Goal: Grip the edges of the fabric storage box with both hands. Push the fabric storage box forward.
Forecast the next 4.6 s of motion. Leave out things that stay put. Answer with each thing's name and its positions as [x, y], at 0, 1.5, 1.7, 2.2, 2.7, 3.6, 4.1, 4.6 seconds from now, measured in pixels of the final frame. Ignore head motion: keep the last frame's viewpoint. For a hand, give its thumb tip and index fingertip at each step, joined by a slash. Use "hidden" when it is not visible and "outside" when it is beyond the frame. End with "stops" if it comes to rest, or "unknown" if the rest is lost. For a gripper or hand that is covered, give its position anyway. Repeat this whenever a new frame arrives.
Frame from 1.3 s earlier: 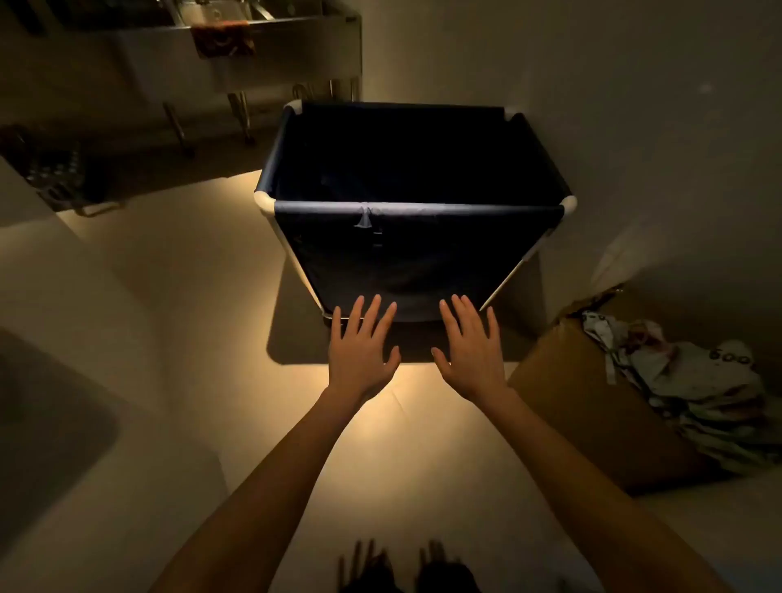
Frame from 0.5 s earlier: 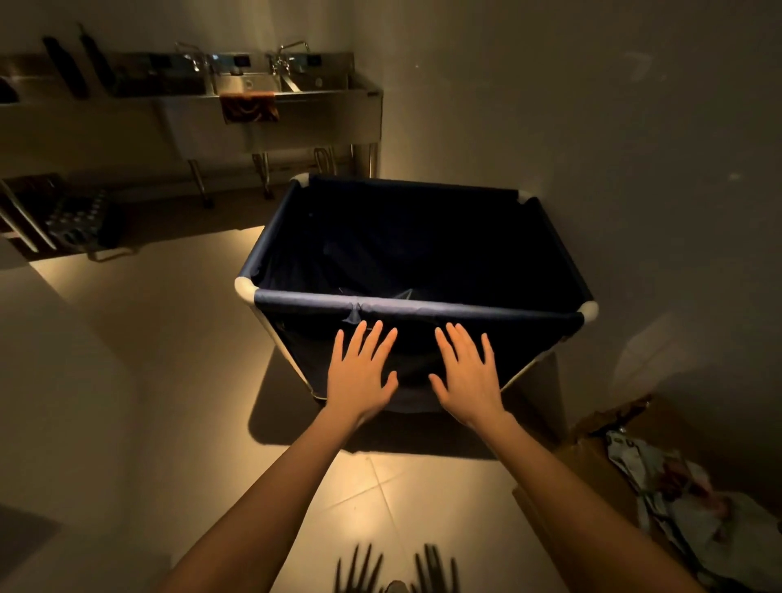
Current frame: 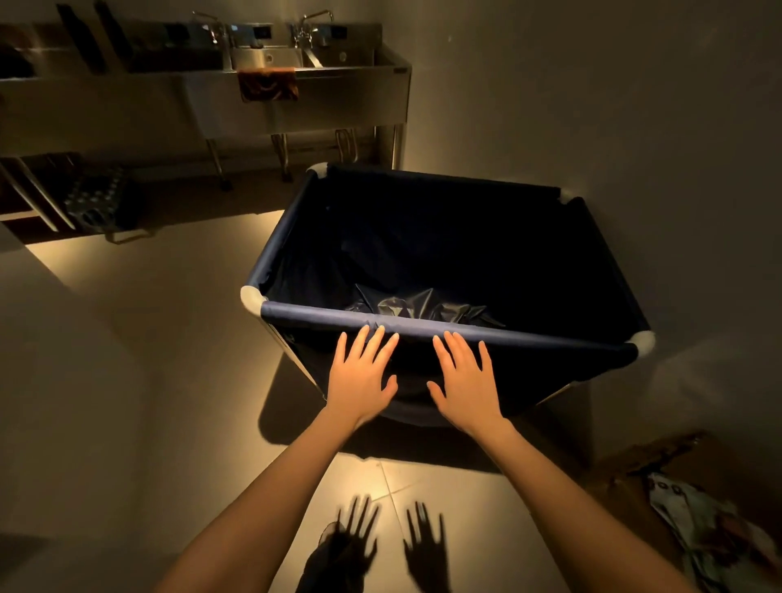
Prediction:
navy fabric storage box cart: [440, 281] [440, 264] [439, 265] [437, 265] [427, 263] [406, 251] [393, 245] [379, 236]
left hand: [394, 380]/[391, 339] [400, 330]/[389, 320] [400, 331]/[387, 321] [397, 332]/[384, 322] [386, 329]/[373, 319] [387, 319]/[373, 311] [404, 302]/[391, 298] [409, 294]/[402, 274]
right hand: [430, 390]/[439, 344] [431, 342]/[445, 329] [430, 342]/[444, 330] [428, 344]/[440, 333] [416, 338]/[428, 328] [418, 323]/[427, 313] [433, 299]/[436, 290] [437, 276]/[438, 267]

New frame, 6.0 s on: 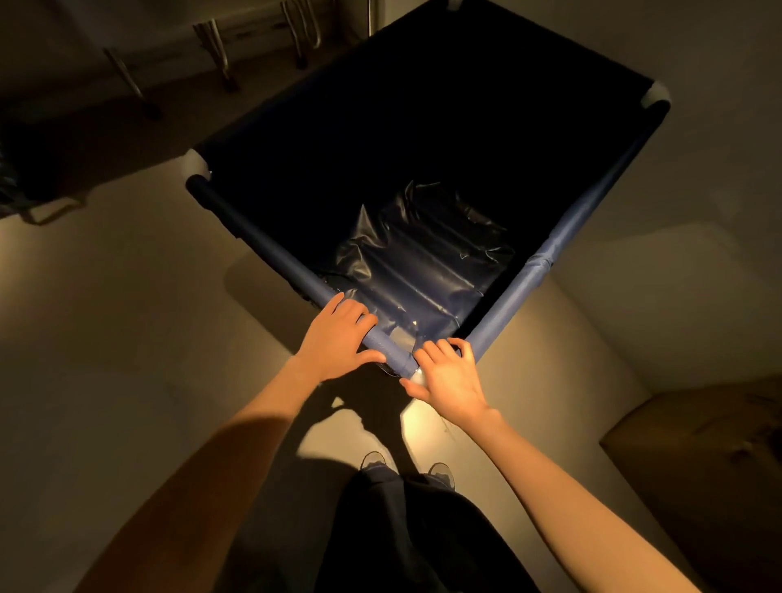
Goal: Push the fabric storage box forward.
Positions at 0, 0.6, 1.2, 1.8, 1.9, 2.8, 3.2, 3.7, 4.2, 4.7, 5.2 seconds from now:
navy fabric storage box cart: [434, 171] [415, 136] [377, 134] [370, 197] [373, 213] [426, 390] [471, 450] [534, 447] [567, 402] [563, 318] [517, 231]
left hand: [387, 352]/[369, 323] [408, 281]/[396, 260] [447, 282]/[432, 265] [495, 321]/[471, 308] [508, 332]/[482, 319] [558, 541]/[539, 521] outside/[592, 588] outside outside/[517, 560] [544, 487]/[501, 460] [540, 389]/[503, 371]
right hand: [405, 379]/[421, 366] [481, 318]/[486, 302] [487, 295]/[491, 274] [532, 320]/[528, 299] [543, 328]/[538, 307] [590, 511]/[589, 469] [652, 581]/[642, 524] outside/[649, 578] outside/[603, 557] [572, 484]/[580, 464] [560, 383]/[566, 363]

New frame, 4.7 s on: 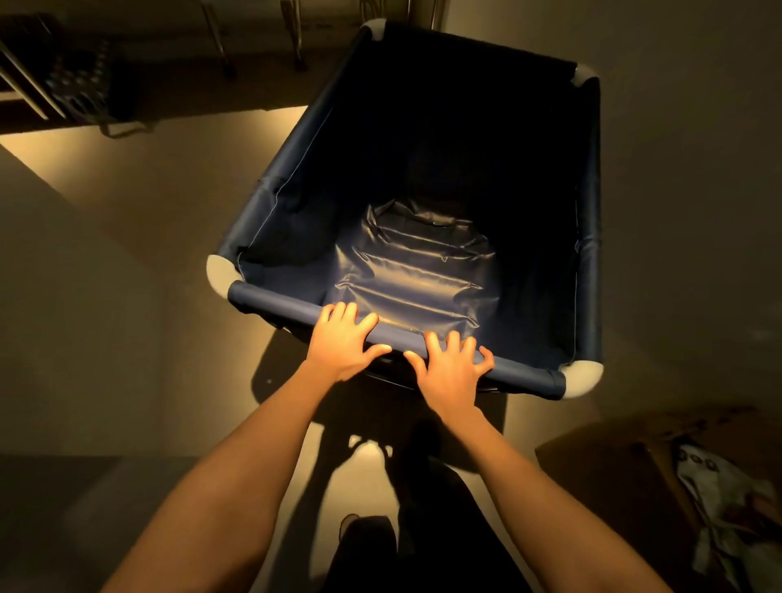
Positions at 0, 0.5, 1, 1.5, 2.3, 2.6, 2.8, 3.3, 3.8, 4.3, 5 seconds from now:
navy fabric storage box cart: [437, 205] [431, 144] [419, 110] [399, 88] [349, 38] [339, 25] [333, 17] [311, 1] [299, 10] [323, 22] [372, 31]
left hand: [388, 343]/[367, 324] [419, 280]/[398, 266] [438, 242]/[413, 235] [441, 211]/[421, 209] [408, 152]/[390, 149] [395, 127]/[379, 127] [390, 116]/[373, 116] [379, 89]/[364, 98] [381, 72]/[366, 81] [417, 79]/[402, 87] [465, 98]/[449, 105]
right hand: [413, 349]/[433, 347] [443, 288]/[457, 277] [458, 248]/[467, 236] [462, 213]/[468, 203] [425, 140]/[431, 136] [417, 134]/[422, 122] [406, 119]/[410, 111] [393, 79]/[394, 84] [391, 62]/[384, 67] [422, 71]/[415, 71] [469, 92]/[462, 91]

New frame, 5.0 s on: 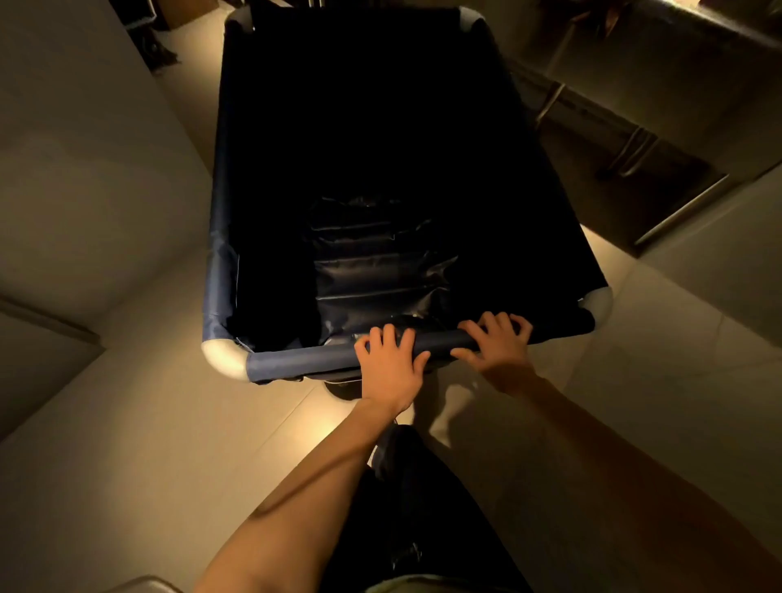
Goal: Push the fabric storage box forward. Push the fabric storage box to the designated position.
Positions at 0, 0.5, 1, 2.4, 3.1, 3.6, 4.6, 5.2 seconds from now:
navy fabric storage box cart: [381, 186] [387, 149] [386, 93] outside outside outside outside outside
left hand: [424, 350]/[406, 335] [409, 293]/[393, 279] [404, 227]/[389, 218] [375, 107]/[363, 105] [355, 61]/[342, 59] [341, 39]/[328, 39] outside [325, 5]/[313, 18]
right hand: [454, 344]/[466, 331] [439, 287]/[455, 281] [429, 225]/[442, 222] [397, 103]/[404, 107] [373, 55]/[380, 62] [357, 27]/[362, 35] outside outside/[339, 2]

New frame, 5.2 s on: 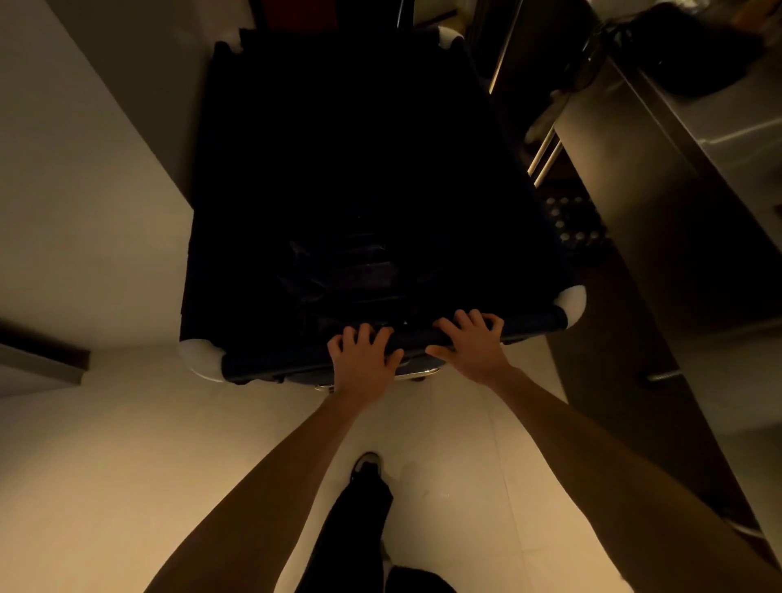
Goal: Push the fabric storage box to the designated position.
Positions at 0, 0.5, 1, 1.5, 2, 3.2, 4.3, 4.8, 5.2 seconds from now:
navy fabric storage box cart: [364, 202] [383, 292] [401, 313] [396, 235] [387, 166] [369, 88] [357, 37] [349, 28] [340, 40]
left hand: [397, 349]/[381, 339] [412, 464]/[395, 442] [408, 492]/[391, 459] [402, 391]/[388, 372] [400, 297]/[391, 280] [395, 200]/[384, 194] [364, 145]/[362, 128] [346, 138]/[347, 121] [339, 152]/[340, 135]
right hand: [427, 343]/[441, 332] [447, 456]/[460, 429] [443, 483]/[460, 457] [433, 389]/[449, 376] [429, 299]/[443, 293] [420, 200]/[430, 200] [394, 134]/[406, 139] [377, 128]/[391, 134] [370, 142]/[384, 148]

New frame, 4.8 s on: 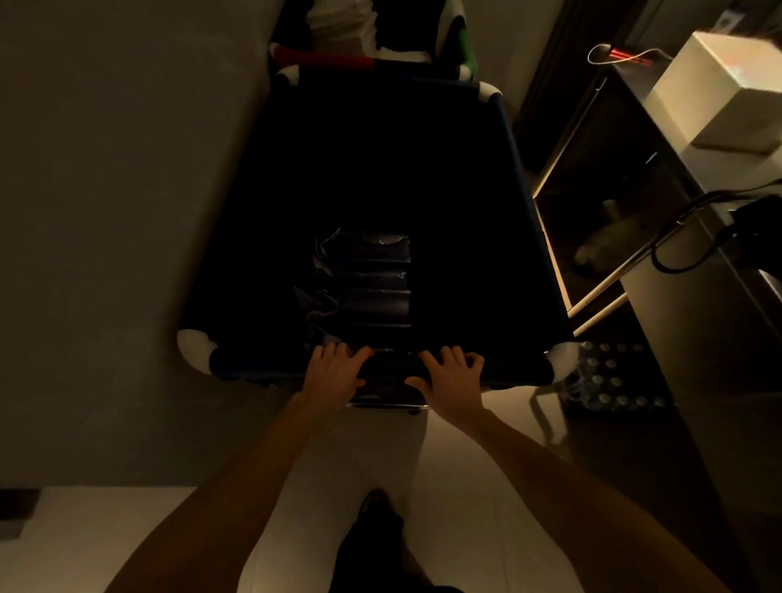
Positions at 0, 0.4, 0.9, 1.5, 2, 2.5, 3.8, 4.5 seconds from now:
navy fabric storage box cart: [384, 230] [369, 252] [366, 335] [367, 374] [364, 297] [358, 238] [360, 212] [362, 218]
left hand: [364, 374]/[368, 344] [350, 405]/[355, 372] [351, 504]/[354, 461] [360, 551]/[353, 507] [361, 456]/[353, 425] [360, 380]/[355, 356] [331, 352]/[334, 322] [346, 343]/[338, 321]
right hand: [409, 374]/[427, 365] [396, 403]/[415, 393] [400, 508]/[422, 480] [404, 557]/[427, 523] [399, 460]/[421, 440] [397, 382]/[411, 354] [390, 365]/[407, 343] [401, 333]/[415, 306]

